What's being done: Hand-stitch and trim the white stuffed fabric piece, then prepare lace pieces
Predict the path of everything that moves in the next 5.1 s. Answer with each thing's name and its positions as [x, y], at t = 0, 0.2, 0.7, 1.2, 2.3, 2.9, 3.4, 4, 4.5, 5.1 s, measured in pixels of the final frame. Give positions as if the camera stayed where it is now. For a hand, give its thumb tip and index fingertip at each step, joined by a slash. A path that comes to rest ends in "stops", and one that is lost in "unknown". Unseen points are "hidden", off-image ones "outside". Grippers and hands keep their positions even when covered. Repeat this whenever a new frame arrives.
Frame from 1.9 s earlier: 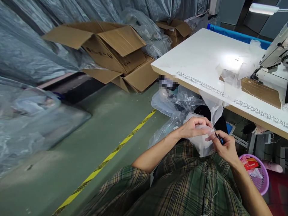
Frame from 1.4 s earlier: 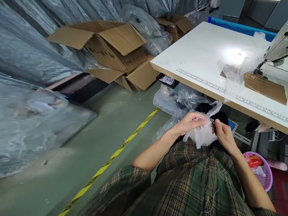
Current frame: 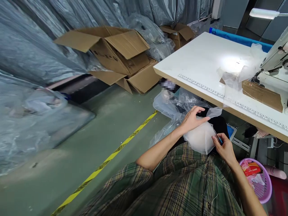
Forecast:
blue thread snips: [220, 140] [225, 136] [222, 125] [219, 142] [214, 129] [223, 131] [223, 137] [222, 139] [219, 140] [215, 139]
chain of sheer white fabric pieces: [231, 85] [233, 86] [230, 87] [232, 91] [232, 86] stops
left hand: [209, 119]/[205, 112] [213, 116]/[210, 110] [210, 129]/[212, 129] [214, 136]/[206, 134] [211, 128]/[207, 129] [212, 134]/[212, 126] [215, 130]/[211, 131] [215, 138]/[211, 135] [214, 141]/[213, 140] [216, 142]/[210, 142]
right hand: [212, 136]/[214, 139] [218, 130]/[218, 128] [214, 120]/[213, 120] [209, 139]/[207, 142] [216, 125]/[210, 134] [215, 129]/[211, 128] [213, 135]/[212, 140] [213, 136]/[213, 144] [223, 137]/[215, 146] [217, 138]/[212, 142]

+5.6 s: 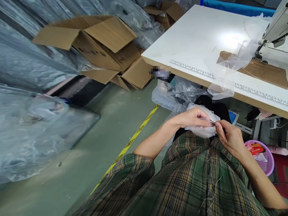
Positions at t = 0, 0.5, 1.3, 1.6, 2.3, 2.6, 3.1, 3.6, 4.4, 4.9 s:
blue thread snips: [214, 123] [214, 125] [223, 116] [219, 135] [221, 118] [212, 115] [218, 113] [223, 124] [216, 129] [213, 123]
round stack of white sheer fabric: [202, 124] [202, 124] [202, 123] [201, 121] [199, 118] [199, 121] [201, 121] [203, 124] [201, 125] [199, 125]
chain of sheer white fabric pieces: [230, 67] [230, 67] [230, 67] [230, 67] [230, 67] [230, 67] [230, 67] [227, 69] [236, 64] [233, 67]
left hand: [217, 128]/[207, 130] [217, 128]/[209, 130] [215, 131]/[213, 126] [210, 151]/[211, 133] [214, 131]/[214, 115] [204, 125]/[208, 110] [210, 107]/[208, 100] [199, 115]/[202, 118] [208, 122]/[200, 122] [208, 120]/[206, 120]
right hand: [215, 123]/[212, 128] [215, 123]/[214, 132] [218, 118]/[215, 121] [209, 135]/[213, 141] [215, 114]/[218, 116] [208, 111]/[209, 115] [217, 112]/[214, 112] [215, 118]/[213, 119] [205, 126]/[205, 132] [214, 115]/[209, 127]

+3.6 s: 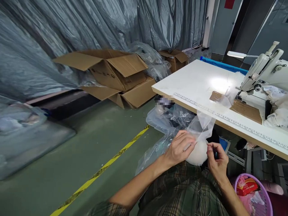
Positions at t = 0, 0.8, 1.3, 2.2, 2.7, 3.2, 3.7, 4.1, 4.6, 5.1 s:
blue thread snips: [215, 152] [208, 158] [205, 151] [201, 149] [215, 153] [213, 135] [210, 144] [208, 139] [205, 138] [208, 140]
round stack of white sheer fabric: [197, 151] [194, 152] [192, 152] [190, 151] [195, 151] [195, 152] [193, 152] [194, 150] stops
chain of sheer white fabric pieces: [216, 108] [222, 105] [221, 106] [219, 108] [222, 106] [221, 108] [218, 112] stops
left hand: [193, 142]/[196, 145] [201, 149]/[194, 150] [201, 147]/[199, 148] [199, 149]/[198, 152] [201, 133]/[198, 130] [205, 135]/[204, 137] [204, 138]/[205, 133] [203, 138]/[201, 137] [202, 137]/[200, 138] [203, 134]/[200, 136]
right hand: [207, 146]/[205, 147] [198, 154]/[197, 161] [206, 143]/[202, 154] [200, 146]/[200, 156] [207, 149]/[210, 150] [206, 131]/[207, 131] [202, 141]/[199, 143] [209, 136]/[206, 147] [205, 134]/[203, 143] [208, 137]/[202, 142]

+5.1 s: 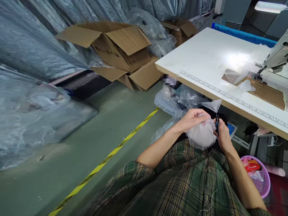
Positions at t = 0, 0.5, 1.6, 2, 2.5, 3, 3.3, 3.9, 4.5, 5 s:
blue thread snips: [217, 124] [223, 125] [229, 133] [227, 135] [221, 134] [216, 134] [217, 136] [222, 132] [221, 138] [218, 138]
round stack of white sheer fabric: [202, 132] [205, 134] [205, 132] [205, 134] stops
left hand: [212, 117]/[208, 119] [217, 132]/[216, 120] [222, 133]/[220, 126] [220, 130]/[214, 135] [218, 134]/[215, 135] [218, 138]/[213, 140] [219, 139]/[214, 141] [216, 145]/[215, 132] [216, 140]/[212, 139] [216, 139]/[211, 140]
right hand: [217, 121]/[210, 125] [215, 123]/[211, 122] [220, 130]/[216, 132] [216, 133]/[215, 135] [222, 132]/[215, 141] [218, 135]/[214, 139] [216, 136]/[216, 145] [223, 133]/[214, 137] [224, 134]/[216, 143] [220, 136]/[219, 147]

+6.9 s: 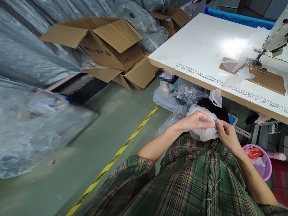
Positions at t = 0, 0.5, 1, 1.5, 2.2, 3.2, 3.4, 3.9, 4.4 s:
blue thread snips: [216, 122] [224, 128] [227, 127] [220, 127] [226, 158] [216, 115] [212, 113] [213, 116] [225, 118]
round stack of white sheer fabric: [203, 125] [203, 124] [204, 123] [203, 123] [204, 125] [199, 121] [198, 120] [199, 123] [202, 124]
left hand: [217, 127]/[211, 129] [211, 148]/[215, 125] [201, 116]/[200, 108] [207, 132]/[211, 127] [214, 120]/[214, 121] [205, 126]/[207, 114] [201, 125]/[203, 114] [222, 93]/[214, 96] [209, 114]/[203, 112]
right hand: [218, 119]/[217, 131] [215, 128]/[217, 134] [220, 122]/[221, 129] [210, 131]/[209, 126] [212, 170]/[205, 169] [213, 111]/[210, 115] [211, 111]/[207, 115] [217, 112]/[212, 115] [218, 116]/[213, 116]

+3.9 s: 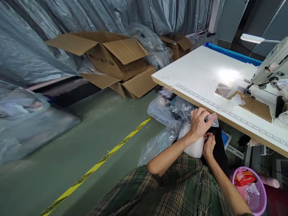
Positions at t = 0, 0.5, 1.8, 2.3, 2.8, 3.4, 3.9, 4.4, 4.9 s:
blue thread snips: [208, 136] [219, 141] [210, 136] [212, 138] [210, 145] [209, 144] [204, 143] [209, 149] [223, 136]
round stack of white sheer fabric: [193, 142] [196, 147] [195, 145] [195, 148] [194, 147] [194, 147] [194, 147] [195, 148] [196, 144]
left hand: [217, 115]/[210, 117] [204, 138]/[199, 133] [204, 138]/[197, 143] [204, 145]/[203, 147] [201, 145]/[201, 148] [202, 144]/[202, 147] [203, 144]/[197, 148] [204, 143]/[202, 145] [204, 116]/[196, 110]
right hand: [212, 132]/[207, 135] [213, 139]/[208, 137] [205, 135]/[201, 138] [203, 137]/[203, 142] [213, 140]/[206, 150] [211, 138]/[202, 146] [205, 141]/[204, 151] [202, 146]/[203, 151] [215, 131]/[216, 134]

